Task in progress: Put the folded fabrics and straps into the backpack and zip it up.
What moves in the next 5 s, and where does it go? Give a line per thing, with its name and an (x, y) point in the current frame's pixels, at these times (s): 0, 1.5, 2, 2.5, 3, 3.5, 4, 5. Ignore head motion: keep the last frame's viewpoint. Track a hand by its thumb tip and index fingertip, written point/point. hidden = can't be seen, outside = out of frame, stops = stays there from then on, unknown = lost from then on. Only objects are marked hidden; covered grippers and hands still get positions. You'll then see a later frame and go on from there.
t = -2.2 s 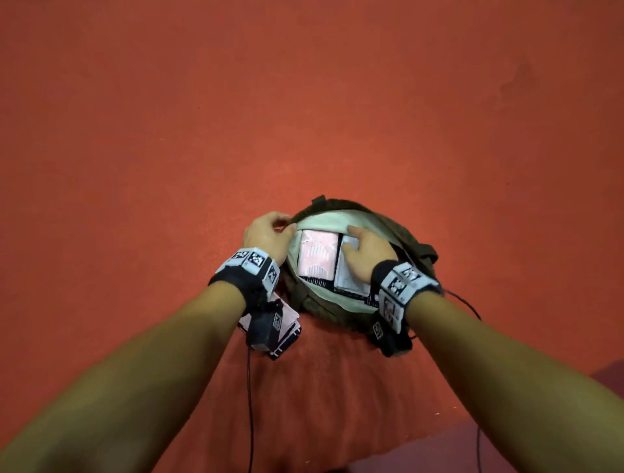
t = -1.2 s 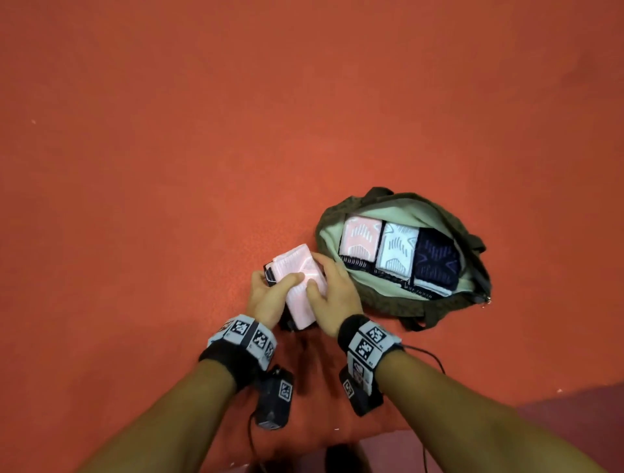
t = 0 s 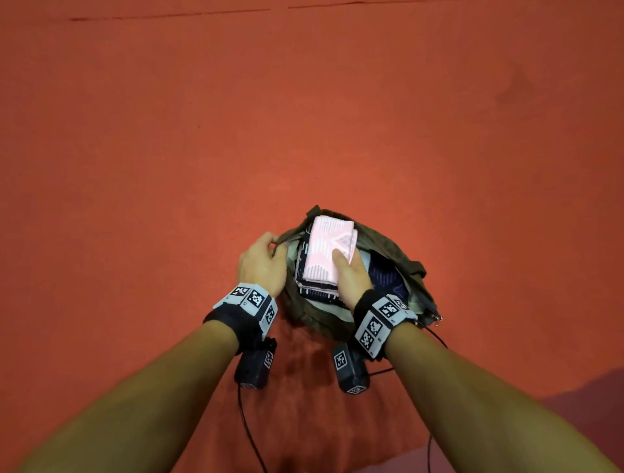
olive leopard-print bag: (356, 276) (364, 291) stops
folded pink fabric stack: (327, 256) (324, 280) stops
folded navy patterned fabric stack: hidden outside outside outside outside outside (110, 342) (249, 302)
black straps with white dashes: hidden outside outside outside outside outside (124, 297) (271, 369)
left hand: (282, 242)/(283, 252) (140, 333)/(128, 313) outside outside outside outside (91, 352)/(69, 349) (248, 308)/(234, 293)
right hand: (333, 250)/(342, 243) (161, 312)/(170, 281) outside outside outside outside (108, 316)/(146, 306) (271, 359)/(281, 348)

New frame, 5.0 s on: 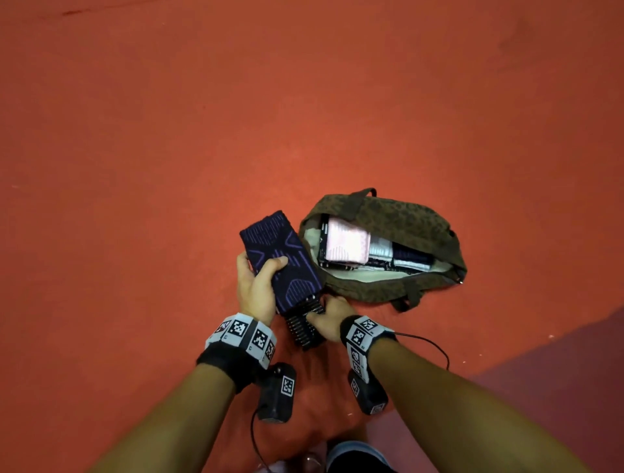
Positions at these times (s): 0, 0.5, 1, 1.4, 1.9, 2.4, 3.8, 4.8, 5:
olive leopard-print bag: (382, 249) (382, 249) (395, 240) (382, 242) (385, 240) (378, 240) (369, 239) stops
folded navy patterned fabric stack: (281, 260) (367, 247) (398, 268) (396, 281) (404, 250) (392, 220) (370, 221) (382, 216) (382, 216)
left hand: (283, 261)/(268, 250) (376, 245)/(361, 233) (352, 223)/(364, 211) (357, 207)/(359, 202) (360, 185)/(362, 184) (354, 213)/(329, 184) (292, 234)/(275, 226) (301, 313)/(309, 318) (309, 303)/(306, 302)
right hand: (306, 314)/(313, 306) (387, 230)/(362, 232) (398, 262)/(391, 264) (398, 272)/(390, 276) (416, 234)/(400, 235) (401, 216)/(395, 210) (366, 224)/(383, 180) (295, 314)/(305, 309) (308, 305)/(314, 303)

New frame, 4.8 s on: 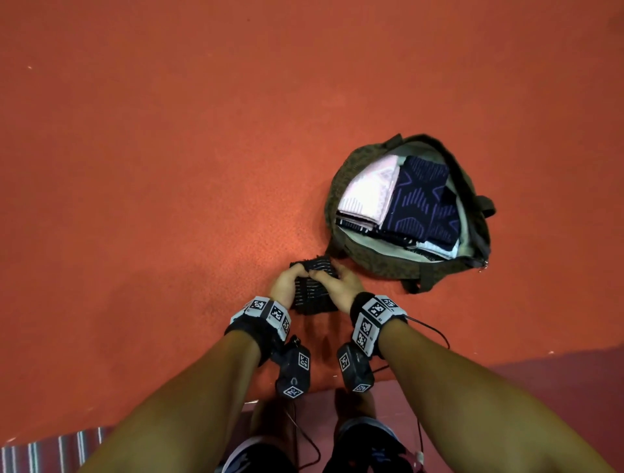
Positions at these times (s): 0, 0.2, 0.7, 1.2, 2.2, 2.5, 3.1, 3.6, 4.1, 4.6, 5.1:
black straps with white dashes: (315, 285) (325, 283) (436, 231) (448, 208) (444, 210) (464, 203) stops
black straps with grey stripes: hidden hidden hidden hidden hidden hidden outside outside outside (17, 207) (342, 176)
left hand: (312, 272)/(318, 279) (325, 264)/(320, 262) (451, 212)/(433, 199) (414, 202)/(423, 181) (416, 192)/(428, 184) (349, 193)/(360, 184) outside outside outside (10, 214)/(54, 215) (341, 186)/(332, 179)
right hand: (306, 272)/(316, 269) (323, 266)/(327, 265) (447, 224)/(438, 209) (466, 195)/(454, 198) (455, 191)/(455, 168) (375, 168)/(367, 153) outside outside outside (8, 204)/(55, 186) (352, 172)/(364, 160)

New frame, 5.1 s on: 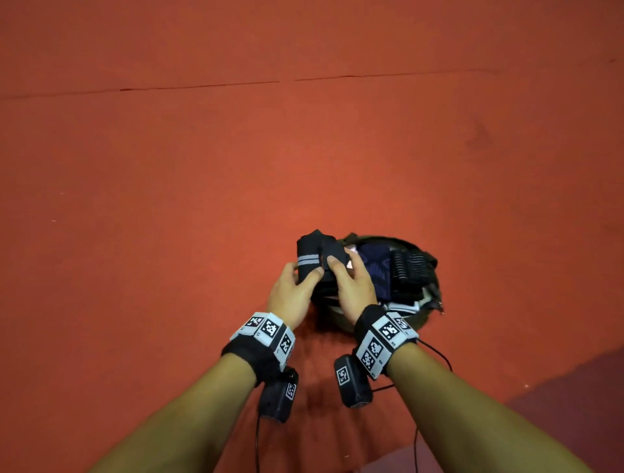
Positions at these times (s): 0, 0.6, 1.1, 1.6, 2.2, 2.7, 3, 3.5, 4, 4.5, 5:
olive leopard-print bag: (380, 285) (380, 285) (369, 292) (368, 285) (318, 303) (319, 300) (320, 298) (307, 310) (305, 301) (312, 293) (312, 292)
black straps with grey stripes: (321, 261) (375, 260) (365, 271) (361, 273) (303, 283) (305, 281) (302, 279) (318, 271) (311, 277) (306, 273) (305, 270)
left hand: (322, 268)/(314, 265) (372, 268)/(361, 268) (320, 272)/(307, 281) (307, 260)/(303, 279) (270, 303)/(261, 330) (261, 311)/(269, 328) (286, 278)/(265, 276) (343, 278)/(325, 273) (357, 296)/(323, 273) (355, 284)/(326, 265) (400, 265)/(399, 262)
right hand: (327, 257)/(333, 249) (378, 258)/(381, 250) (362, 269)/(364, 249) (362, 271)/(367, 258) (287, 295)/(310, 268) (291, 299)/(314, 265) (289, 295)/(311, 267) (376, 282)/(374, 271) (389, 286)/(380, 280) (394, 276)/(394, 271) (398, 272)/(398, 259)

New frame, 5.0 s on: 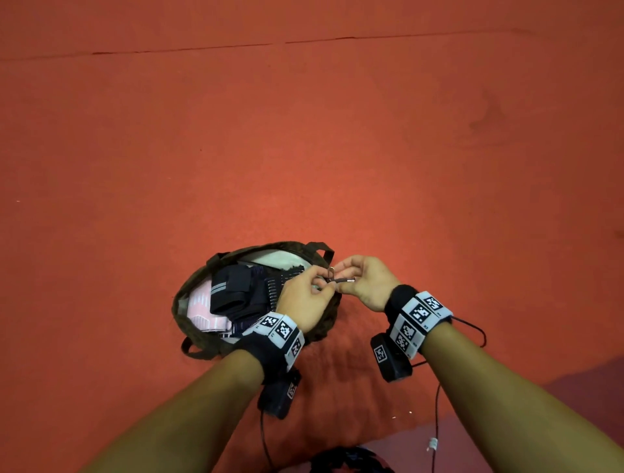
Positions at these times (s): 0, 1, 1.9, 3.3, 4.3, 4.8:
left hand: (335, 283)/(335, 280) (296, 292)/(296, 290) (263, 284)/(262, 280) (224, 280)/(225, 286) (211, 282)/(207, 287) (199, 284)/(194, 273)
right hand: (334, 290)/(334, 276) (370, 283)/(366, 283) (295, 295)/(294, 285) (279, 281)/(283, 277) (252, 280)/(248, 278) (259, 296)/(262, 280)

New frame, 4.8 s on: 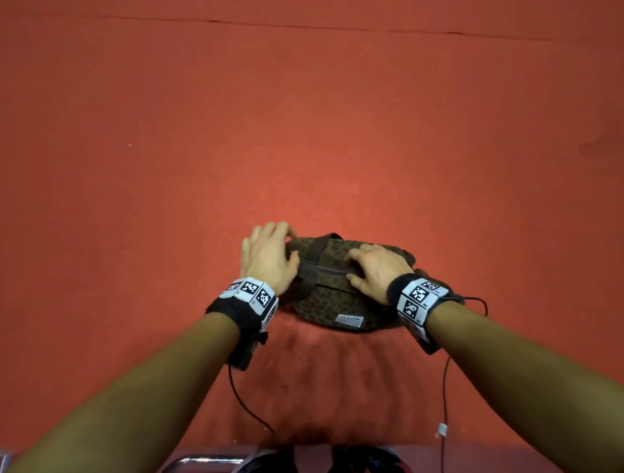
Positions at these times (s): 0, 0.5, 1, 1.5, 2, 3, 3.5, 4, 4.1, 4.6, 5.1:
olive leopard-print bag: (341, 283) (359, 288) (329, 285) (136, 309) outside outside outside outside outside outside outside
left hand: (296, 251)/(293, 239) (340, 285)/(337, 263) (301, 256)/(294, 254) (75, 288)/(72, 291) outside outside outside outside outside outside outside
right hand: (346, 276)/(348, 261) (384, 299)/(395, 271) (367, 263)/(361, 261) (150, 249)/(159, 246) outside outside outside outside outside outside outside

